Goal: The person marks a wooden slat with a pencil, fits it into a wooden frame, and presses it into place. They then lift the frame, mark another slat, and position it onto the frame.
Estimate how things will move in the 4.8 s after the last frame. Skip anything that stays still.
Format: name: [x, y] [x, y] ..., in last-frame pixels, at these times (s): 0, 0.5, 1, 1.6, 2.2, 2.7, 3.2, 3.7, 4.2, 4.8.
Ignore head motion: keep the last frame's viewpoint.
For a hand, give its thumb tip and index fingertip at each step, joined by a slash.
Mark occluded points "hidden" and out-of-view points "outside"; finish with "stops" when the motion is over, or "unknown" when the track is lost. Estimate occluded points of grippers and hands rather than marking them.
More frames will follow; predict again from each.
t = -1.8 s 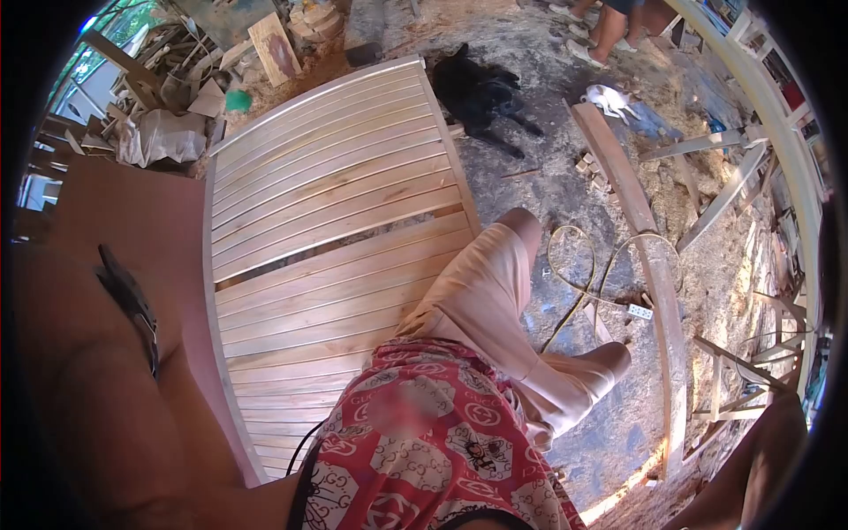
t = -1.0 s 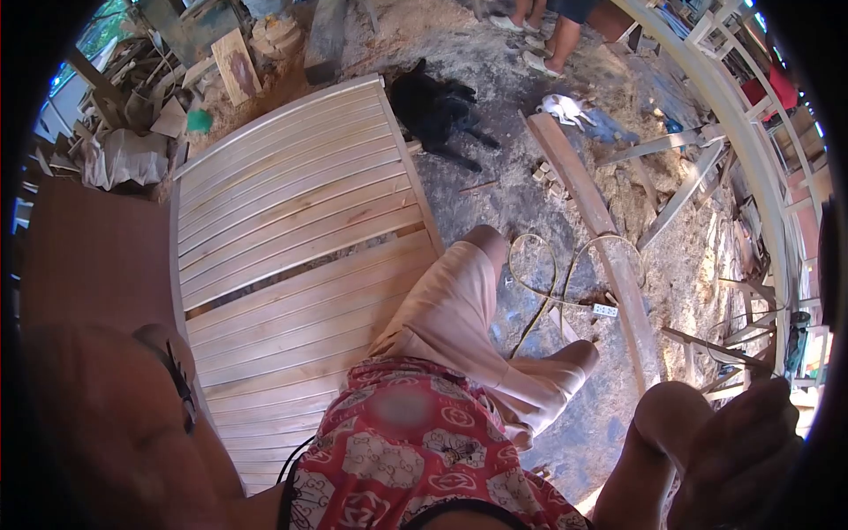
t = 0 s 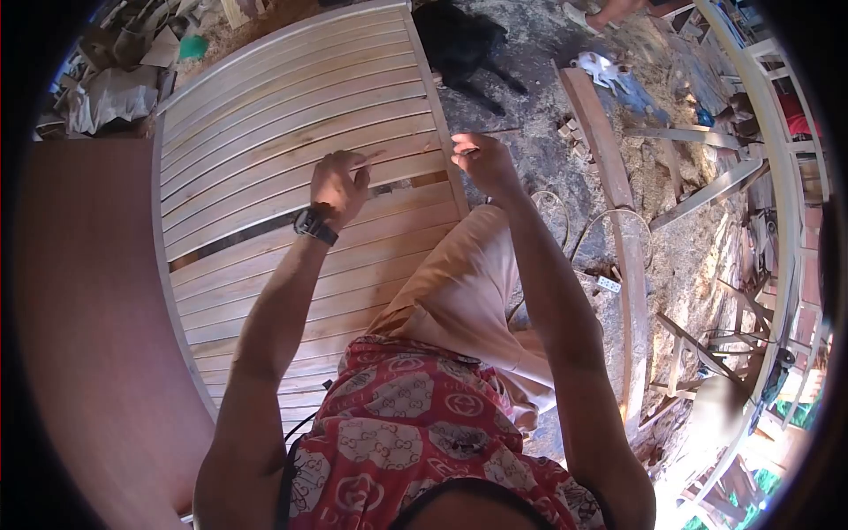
light wooden slat: [293, 233] [293, 233] [293, 233] [293, 233] [293, 233] [311, 227] [302, 228] [306, 225] stops
thin pencil: [465, 152] [434, 150] [431, 148] [444, 140] [444, 174] [448, 179] [443, 178] stops
left hand: [367, 167]/[363, 159] [342, 140]/[311, 122] [338, 141]/[305, 128] [340, 141]/[306, 128] [309, 234]/[297, 219] [301, 240]/[288, 223] [302, 240]/[282, 220] [292, 240]/[288, 226] stops
right hand: [455, 154]/[456, 137] [434, 154]/[428, 142] [427, 153]/[424, 149] [438, 139]/[434, 138] [439, 170]/[436, 168] [443, 177]/[438, 174] [436, 180]/[434, 175] [437, 176]/[435, 171] stops

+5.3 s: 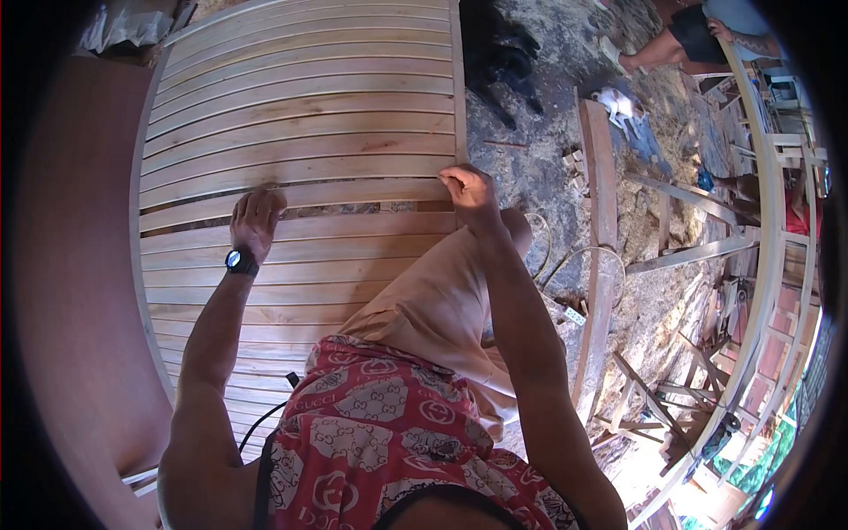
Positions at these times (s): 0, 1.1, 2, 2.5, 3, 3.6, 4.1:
thin pencil: [450, 180] [448, 177] [447, 178] [447, 175] [449, 176] [470, 158] hidden
left hand: [278, 207]/[273, 194] [244, 214]/[243, 196] [248, 212]/[245, 193] [395, 203]/[400, 168] [399, 203]/[418, 162] [403, 199]/[417, 162] [413, 186]/[413, 188]
right hand: [446, 176]/[444, 171] [448, 175]/[442, 169] [444, 176]/[442, 169] [453, 179]/[446, 165] [450, 179]/[447, 168] [461, 153]/[459, 141] [375, 143]/[380, 134]

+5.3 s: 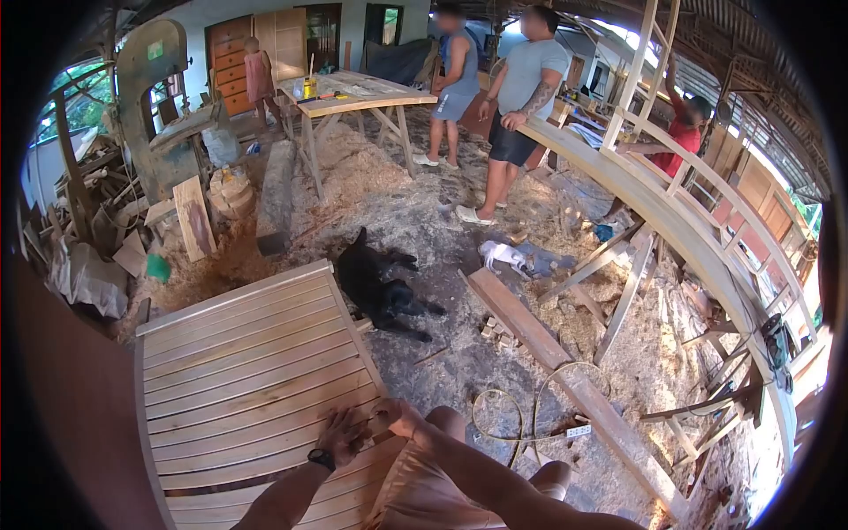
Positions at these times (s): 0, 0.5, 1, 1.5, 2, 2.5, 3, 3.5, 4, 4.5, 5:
light wooden slat: [262, 493] [262, 493] [262, 493] [262, 493] [262, 493] [262, 493] [262, 493] [262, 493] [262, 493] [262, 493] [284, 485]
left hand: [363, 440]/[366, 423] [362, 444]/[368, 430] [360, 437]/[363, 420] [364, 438]/[364, 420] [366, 440]/[365, 419] [365, 441]/[364, 420] [366, 439]/[367, 427] [365, 441]/[366, 422] [363, 441]/[365, 422] [311, 483]/[297, 472] [285, 495]/[278, 486]
right hand: [379, 415]/[374, 413] [384, 414]/[378, 409] [385, 427]/[378, 428] stops

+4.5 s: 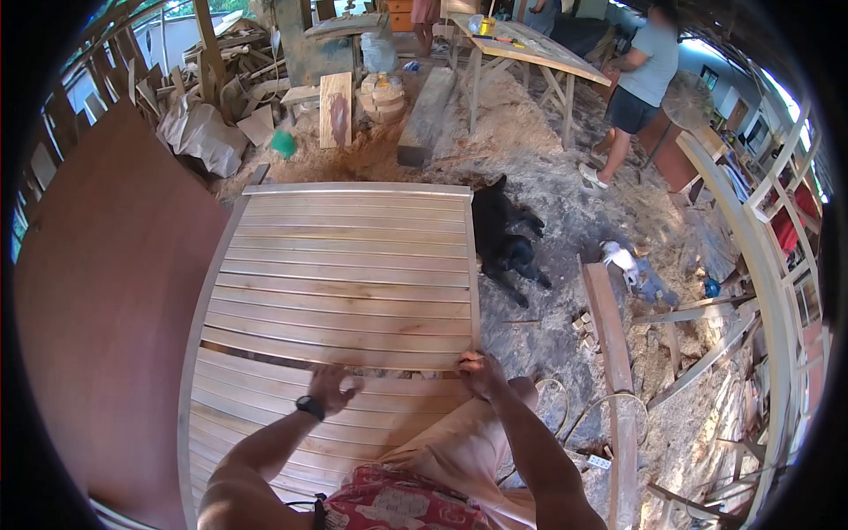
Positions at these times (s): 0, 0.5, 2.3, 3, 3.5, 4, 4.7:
light wooden slat: [326, 383] [333, 381] [344, 376] [347, 374] [348, 378] [340, 376] [340, 376]
left hand: [360, 390]/[352, 374] [326, 391]/[324, 380] [313, 371]/[321, 362] [321, 379]/[324, 362] [401, 392]/[411, 372] [421, 388]/[432, 370] [420, 385]/[427, 364]
right hand: [460, 371]/[458, 370] [459, 371]/[458, 369] [462, 366]/[459, 365] [457, 371]/[455, 368] [459, 375]/[458, 371] [458, 372]/[458, 368] [479, 357]/[475, 352]

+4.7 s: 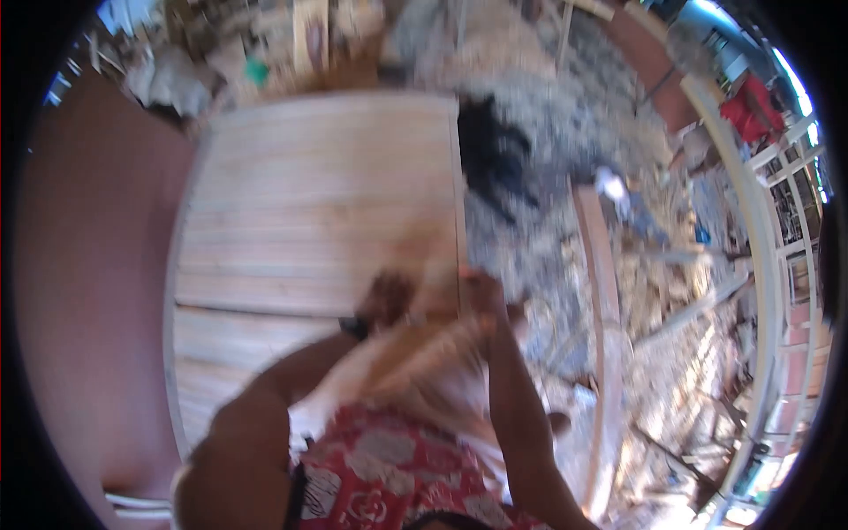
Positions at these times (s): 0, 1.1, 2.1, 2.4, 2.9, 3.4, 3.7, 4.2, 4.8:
left hand: [404, 309]/[410, 286] [424, 278]/[414, 245] [426, 265]/[405, 238] stops
right hand: [466, 278]/[461, 273] [486, 310]/[489, 290] [443, 292]/[441, 286] [443, 292]/[441, 288] [443, 291]/[442, 289] [449, 294]/[442, 289] [447, 292]/[441, 288] stops

